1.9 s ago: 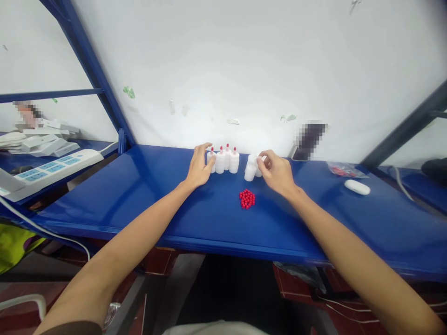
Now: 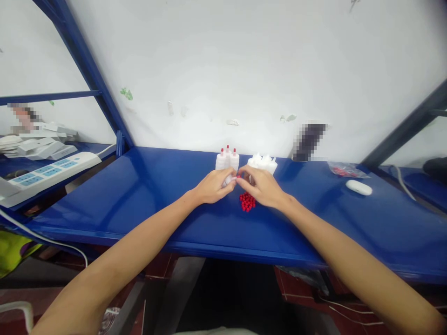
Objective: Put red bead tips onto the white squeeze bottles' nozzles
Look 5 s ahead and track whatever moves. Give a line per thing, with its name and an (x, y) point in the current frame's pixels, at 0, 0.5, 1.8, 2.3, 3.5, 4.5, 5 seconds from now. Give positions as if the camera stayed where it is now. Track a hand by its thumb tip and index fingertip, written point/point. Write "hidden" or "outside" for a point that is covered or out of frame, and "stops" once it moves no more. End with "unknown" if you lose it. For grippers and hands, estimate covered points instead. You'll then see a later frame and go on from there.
small white squeeze bottle: (228, 181) (232, 184) (227, 175) (236, 182) (259, 176) hidden hidden
red bead tip: (238, 177) hidden (255, 195) hidden hidden hidden hidden
red bead tip: hidden hidden hidden hidden (238, 176) (249, 187) (254, 193)
right hand: (240, 178)/(239, 177) (239, 178)/(244, 190) (260, 197)/(260, 198) (242, 184)/(245, 189) (263, 171)/(265, 174) (249, 172)/(259, 185) (260, 195)/(254, 195)

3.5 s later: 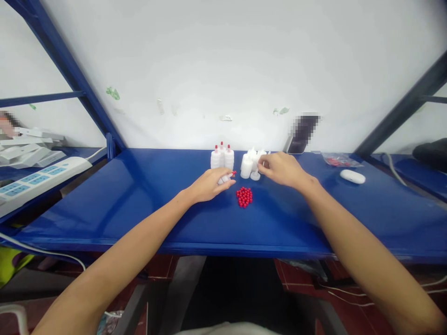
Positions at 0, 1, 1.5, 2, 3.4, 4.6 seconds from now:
small white squeeze bottle: (225, 178) (224, 178) (222, 180) (222, 179) (256, 171) hidden
red bead tip: (234, 173) (245, 184) (251, 189) (248, 189) hidden hidden
left hand: (235, 182)/(234, 179) (228, 180)/(236, 174) (229, 182)/(233, 177) (229, 182)/(233, 177) (223, 175)/(226, 180) (233, 180)/(232, 182)
right hand: (259, 166)/(261, 170) (245, 168)/(256, 181) (257, 191)/(251, 191) (251, 190)/(248, 193) (260, 162)/(262, 166) (235, 174)/(242, 186)

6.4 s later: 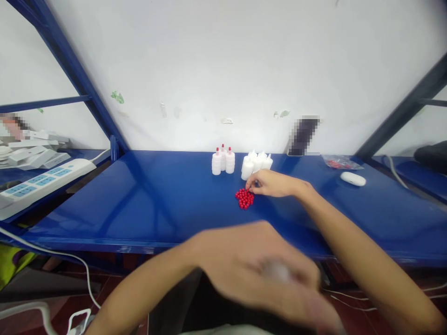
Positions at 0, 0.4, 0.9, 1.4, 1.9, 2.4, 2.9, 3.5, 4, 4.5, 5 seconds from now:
small white squeeze bottle: (277, 272) (227, 185) (227, 179) (257, 172) (257, 172) hidden hidden hidden hidden hidden hidden
small white squeeze bottle: hidden hidden hidden hidden hidden hidden hidden hidden (231, 178) (235, 180) (258, 171)
red bead tip: hidden hidden hidden hidden hidden (230, 186) (241, 188) (252, 191) hidden hidden hidden
left hand: (314, 273)/(289, 286) (232, 176)/(230, 191) (233, 173)/(229, 185) (235, 176)/(235, 179) (237, 178)/(232, 180) (232, 173)/(231, 181) (232, 173)/(228, 185) (223, 178)/(222, 185) (235, 183)/(242, 176) (242, 189)/(243, 166) (228, 185)/(229, 190)
right hand: (254, 191)/(248, 193) (254, 190)/(248, 193) (250, 182)/(245, 186) (261, 161)/(259, 167) (262, 164)/(263, 167) (235, 185)/(235, 181) (236, 180)/(243, 189) (257, 193)/(251, 193) (248, 185)/(249, 188) (241, 173)/(245, 176) (261, 158)/(265, 164)

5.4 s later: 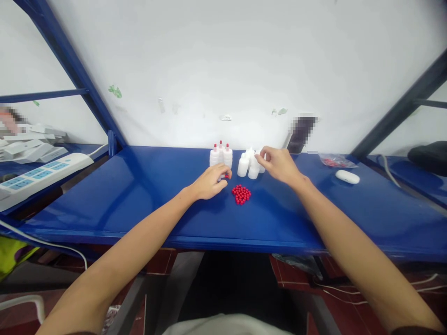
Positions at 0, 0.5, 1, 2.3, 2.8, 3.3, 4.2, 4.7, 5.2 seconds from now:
small white squeeze bottle: (222, 177) (227, 173) (227, 178) (230, 179) (260, 166) (260, 165) hidden hidden hidden
red bead tip: (228, 177) hidden hidden (243, 184) hidden hidden hidden hidden hidden
left hand: (223, 180)/(229, 180) (236, 179)/(238, 167) (231, 176)/(239, 176) (236, 182)/(237, 180) (232, 170)/(235, 159) (235, 177)/(241, 166) (211, 158)/(209, 147) (215, 160)/(211, 151) (217, 167)/(218, 159)
right hand: (257, 156)/(261, 161) (232, 172)/(238, 173) (236, 171)/(239, 178) (244, 183)/(242, 186) (262, 152)/(260, 156) (259, 156)/(262, 161) (245, 165)/(249, 173) (242, 168)/(247, 172) (234, 178)/(240, 186)

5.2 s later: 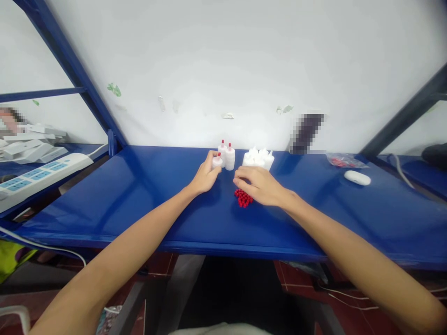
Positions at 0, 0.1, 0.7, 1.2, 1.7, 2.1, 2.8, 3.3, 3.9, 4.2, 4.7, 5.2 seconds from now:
small white squeeze bottle: (217, 163) (219, 165) (219, 164) (220, 165) (226, 176) (229, 178) (235, 174) (237, 175) (247, 175) (275, 177) (268, 174) hidden
red bead tip: (219, 154) (221, 156) (225, 159) (226, 160) (235, 175) hidden hidden (255, 192) hidden hidden hidden hidden
red bead tip: hidden hidden hidden hidden hidden hidden hidden hidden hidden (238, 171) (243, 172) (247, 178)
left hand: (220, 168)/(221, 160) (224, 169)/(223, 161) (226, 163)/(224, 166) (227, 164)/(225, 166) (238, 182)/(235, 178) (233, 181)/(236, 180) (241, 176)/(242, 175) (243, 177)/(244, 174) (248, 184)/(247, 172) (237, 167)/(237, 178) (241, 176)/(242, 174) (239, 179)/(239, 181)
right hand: (238, 180)/(244, 188) (244, 180)/(241, 185) (240, 179)/(246, 190) (237, 184)/(241, 196) (235, 175)/(238, 182) (235, 177)/(239, 184) (254, 190)/(255, 191) (255, 195)/(253, 196) (253, 173)/(260, 181) (278, 173)/(286, 178) (272, 169)/(280, 177) (248, 173)/(252, 184)

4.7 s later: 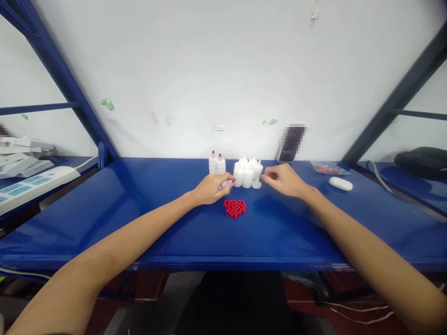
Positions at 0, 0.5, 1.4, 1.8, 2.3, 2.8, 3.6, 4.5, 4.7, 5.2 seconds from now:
small white squeeze bottle: (226, 184) (228, 189) (226, 185) (232, 184) (258, 180) hidden hidden hidden hidden hidden
small white squeeze bottle: hidden hidden hidden hidden (236, 190) (235, 190) (257, 179) hidden hidden hidden
red bead tip: (233, 181) (237, 186) (244, 198) hidden hidden hidden hidden hidden hidden hidden
red bead tip: hidden hidden hidden hidden hidden (226, 176) (223, 173) hidden hidden (244, 198)
left hand: (232, 185)/(233, 183) (229, 188)/(230, 189) (231, 186)/(232, 187) (230, 191)/(238, 179) (230, 182)/(236, 179) (236, 184)/(233, 181) (223, 178)/(225, 179) (231, 185)/(234, 185) stops
right hand: (261, 177)/(269, 184) (237, 181)/(242, 192) (249, 200)/(246, 202) (238, 184)/(241, 192) (261, 171)/(265, 180) (239, 185)/(237, 186) (260, 170)/(261, 172) (241, 183)/(243, 193) (245, 192)/(244, 194) (245, 199)/(242, 201)

